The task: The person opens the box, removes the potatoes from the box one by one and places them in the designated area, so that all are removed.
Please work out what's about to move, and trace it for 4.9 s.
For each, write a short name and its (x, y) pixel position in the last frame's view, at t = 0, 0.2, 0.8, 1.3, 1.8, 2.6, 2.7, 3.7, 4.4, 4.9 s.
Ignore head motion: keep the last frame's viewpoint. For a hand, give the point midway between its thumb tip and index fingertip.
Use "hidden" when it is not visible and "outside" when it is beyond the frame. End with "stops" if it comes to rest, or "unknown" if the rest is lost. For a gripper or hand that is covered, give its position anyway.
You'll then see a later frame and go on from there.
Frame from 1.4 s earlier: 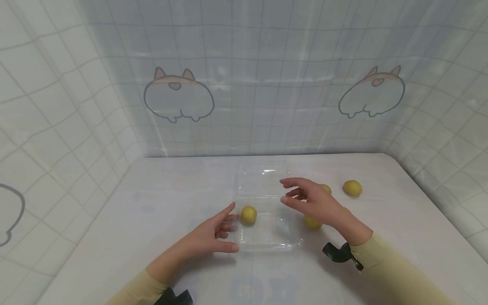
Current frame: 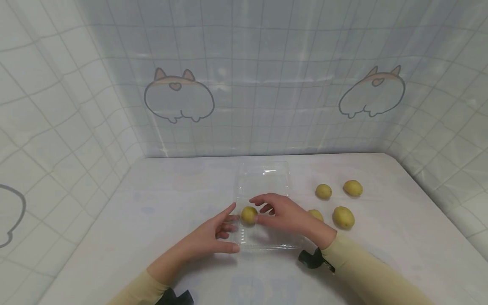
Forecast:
small yellow potato: (249, 215) (249, 215) (248, 216) (248, 221) (250, 224) (251, 221) (250, 219) (264, 205) (289, 198) (306, 196)
right hand: (246, 212) (245, 214) (242, 220) (241, 224) (242, 225) (242, 224) (242, 222) (256, 209) (281, 202) (298, 199)

